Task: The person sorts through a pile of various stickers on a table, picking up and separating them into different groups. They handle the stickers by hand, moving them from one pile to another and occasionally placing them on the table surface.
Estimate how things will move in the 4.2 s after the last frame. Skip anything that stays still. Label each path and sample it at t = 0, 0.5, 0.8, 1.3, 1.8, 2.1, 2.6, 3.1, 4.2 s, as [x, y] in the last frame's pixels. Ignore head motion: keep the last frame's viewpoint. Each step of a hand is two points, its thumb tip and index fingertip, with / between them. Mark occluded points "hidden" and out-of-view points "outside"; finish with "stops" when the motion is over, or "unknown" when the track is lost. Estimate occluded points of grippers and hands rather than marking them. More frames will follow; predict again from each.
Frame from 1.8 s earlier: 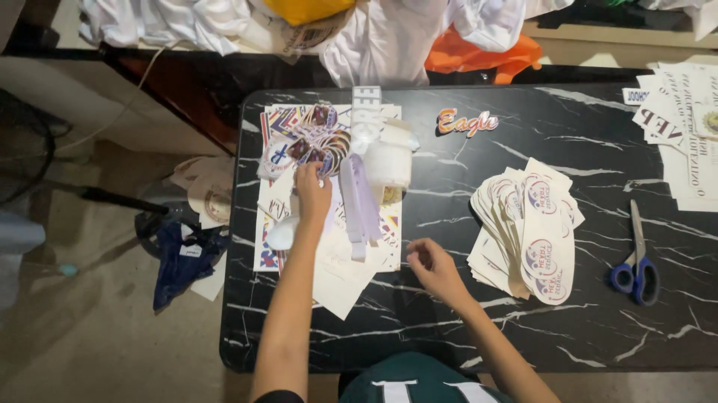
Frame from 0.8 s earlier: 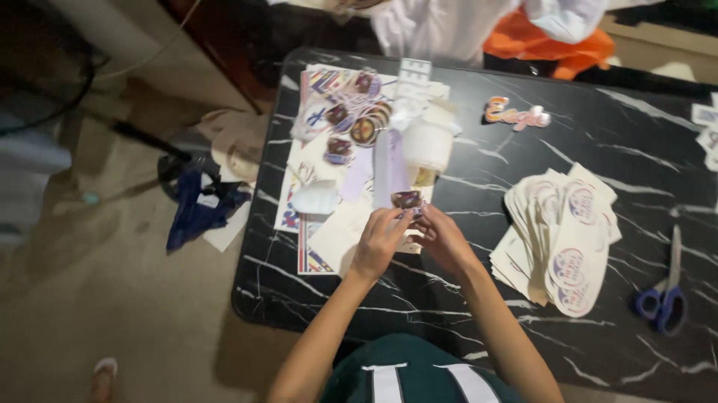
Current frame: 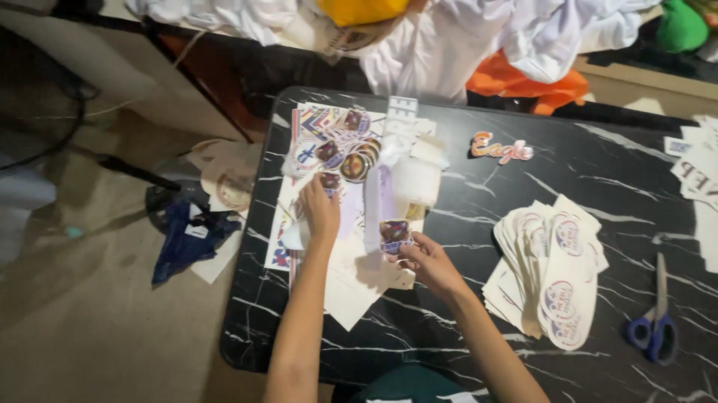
stack of purple and brown logo stickers: [395, 236] [397, 238] [391, 239] [410, 243] [393, 248] [389, 246] [417, 242] [444, 250] [507, 248]
purple and brown logo sticker: [329, 184] [366, 225] [388, 234] hidden hidden hidden hidden hidden hidden
purple and brown logo sticker: [329, 153] [329, 153] [329, 153] [329, 153] [335, 165] [342, 172] [420, 241] hidden hidden
left hand: [337, 194]/[318, 173] [368, 228]/[369, 222] [381, 238]/[365, 217] [351, 184]/[347, 169] [346, 180]/[329, 155] [355, 188]/[332, 152] [421, 259]/[421, 219] [448, 273]/[457, 227] [352, 148]/[349, 145]
right hand: [403, 247]/[394, 237] [408, 244]/[397, 238] [407, 242]/[392, 236] [421, 250]/[406, 239] [405, 251]/[392, 243] [402, 253]/[390, 243] [427, 241]/[413, 231] [457, 250]/[445, 239] [521, 252]/[505, 241]

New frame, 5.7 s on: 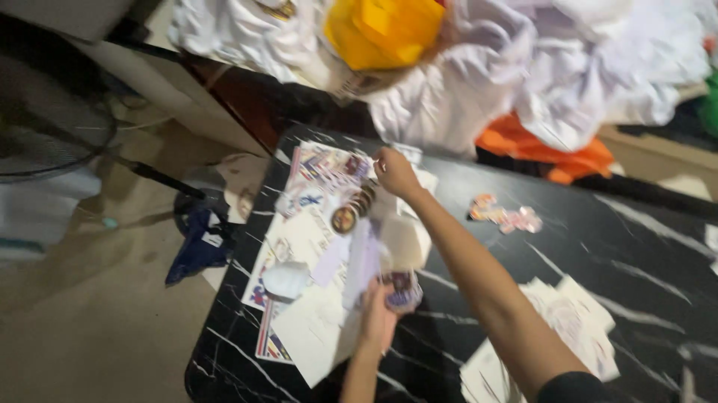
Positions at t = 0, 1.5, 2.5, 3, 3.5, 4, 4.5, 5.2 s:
stack of purple and brown logo stickers: [401, 290] [379, 249] [394, 248] [385, 252] [380, 251] [381, 242] [383, 245] [375, 241]
purple and brown logo sticker: [356, 167] [357, 162] [399, 240] hidden hidden hidden hidden hidden
purple and brown logo sticker: hidden hidden [344, 170] [344, 170] [347, 162] [388, 188] [391, 236] hidden
left hand: [388, 287]/[392, 272] [383, 257]/[370, 244] [383, 250]/[384, 239] [377, 255]/[377, 241] [372, 254]/[372, 240] [373, 244]/[374, 234] [382, 245]/[379, 235] [369, 246]/[365, 234]
right hand: [375, 164]/[376, 159] [363, 165]/[374, 157] [410, 246]/[415, 232] [364, 172]/[370, 167] [351, 170]/[363, 153] [401, 197]/[406, 187] [401, 246]/[408, 233] [376, 171]/[380, 170]

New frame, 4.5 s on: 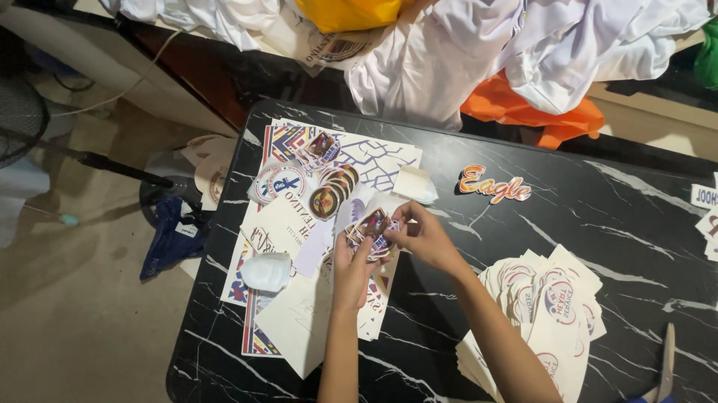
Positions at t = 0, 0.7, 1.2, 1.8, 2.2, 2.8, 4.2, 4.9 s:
stack of purple and brown logo stickers: [368, 236] [360, 231] [356, 230] [359, 228] [357, 228] [350, 233] [354, 228] [357, 231]
purple and brown logo sticker: [324, 148] [324, 148] [330, 148] [369, 204] [361, 225] hidden hidden hidden
purple and brown logo sticker: hidden hidden hidden [325, 155] [325, 155] [333, 151] [360, 225] hidden
purple and brown logo sticker: hidden hidden hidden hidden hidden hidden [325, 154] [340, 149]
left hand: [367, 237]/[364, 225] [354, 238]/[349, 224] [350, 237]/[345, 223] [354, 229]/[348, 215] [351, 232]/[344, 219] [343, 240]/[339, 227] [348, 233]/[341, 220] [348, 236]/[343, 224]
right hand: [388, 235]/[395, 221] [357, 154]/[360, 152] [338, 153]/[352, 143] [382, 207]/[391, 193] [373, 210]/[382, 194] [339, 159]/[355, 152] [352, 169]/[359, 163] [346, 150]/[357, 140]

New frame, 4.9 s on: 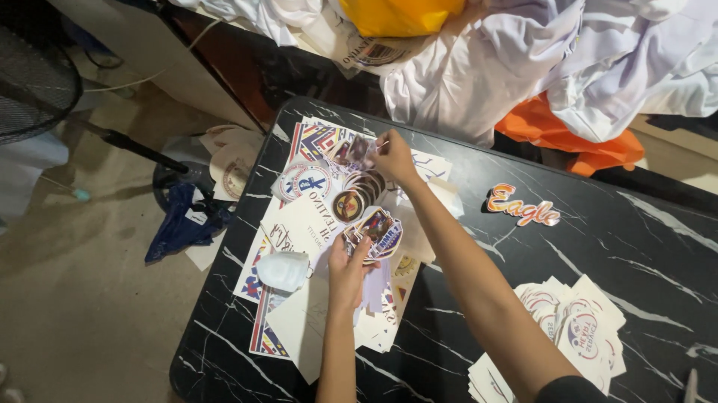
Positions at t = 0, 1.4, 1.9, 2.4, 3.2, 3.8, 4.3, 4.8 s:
purple and brown logo sticker: [362, 151] [373, 227] hidden hidden hidden hidden hidden hidden
purple and brown logo sticker: hidden [352, 155] [377, 157] [397, 204] [376, 229] hidden hidden hidden
purple and brown logo sticker: hidden hidden [350, 160] [350, 160] [350, 160] [357, 160] [383, 156] [371, 223]
right hand: [369, 153]/[380, 144] [354, 165]/[371, 147] [382, 162]/[385, 149] [407, 211]/[399, 188] [361, 164]/[377, 162] [366, 166]/[379, 159] [399, 161]/[403, 148] [386, 227]/[383, 208]

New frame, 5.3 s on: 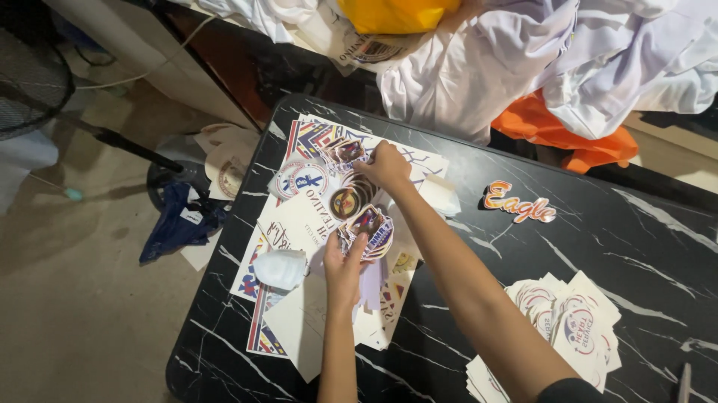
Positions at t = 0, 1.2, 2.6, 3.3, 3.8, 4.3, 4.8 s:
purple and brown logo sticker: [351, 153] [376, 222] hidden hidden hidden hidden hidden
purple and brown logo sticker: hidden [344, 155] [384, 205] [372, 231] hidden hidden hidden
purple and brown logo sticker: hidden hidden [338, 153] [338, 153] [350, 150] [376, 200] [365, 226]
right hand: [355, 165]/[375, 158] [387, 230]/[388, 200] [398, 211]/[406, 197] [352, 157]/[364, 149] [361, 159]/[373, 147] [389, 212]/[389, 194] [356, 175]/[363, 165]

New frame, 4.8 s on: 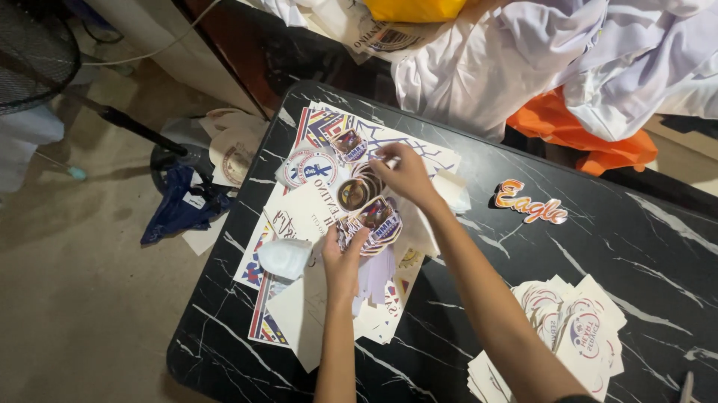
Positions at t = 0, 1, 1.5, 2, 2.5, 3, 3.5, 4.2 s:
stack of purple and brown logo stickers: [372, 225] [372, 224] [371, 226] [372, 225] [368, 227] [373, 235] [411, 265] [478, 306]
purple and brown logo sticker: [350, 144] [391, 148] [381, 214] hidden hidden hidden hidden hidden
purple and brown logo sticker: hidden [346, 145] [346, 145] [345, 144] [361, 139] [398, 200] hidden hidden
left hand: [366, 231]/[355, 214] [364, 231]/[356, 216] [368, 228]/[358, 212] [366, 232]/[356, 217] [362, 235]/[352, 218] [368, 236]/[359, 221] [399, 258]/[407, 247] [462, 294]/[470, 283]
right hand: [370, 165]/[377, 155] [404, 161]/[403, 154] [391, 223]/[388, 204] [349, 153]/[366, 142] [364, 150]/[380, 137] [413, 211]/[426, 191] [430, 272]/[429, 246] [487, 320]/[474, 302]

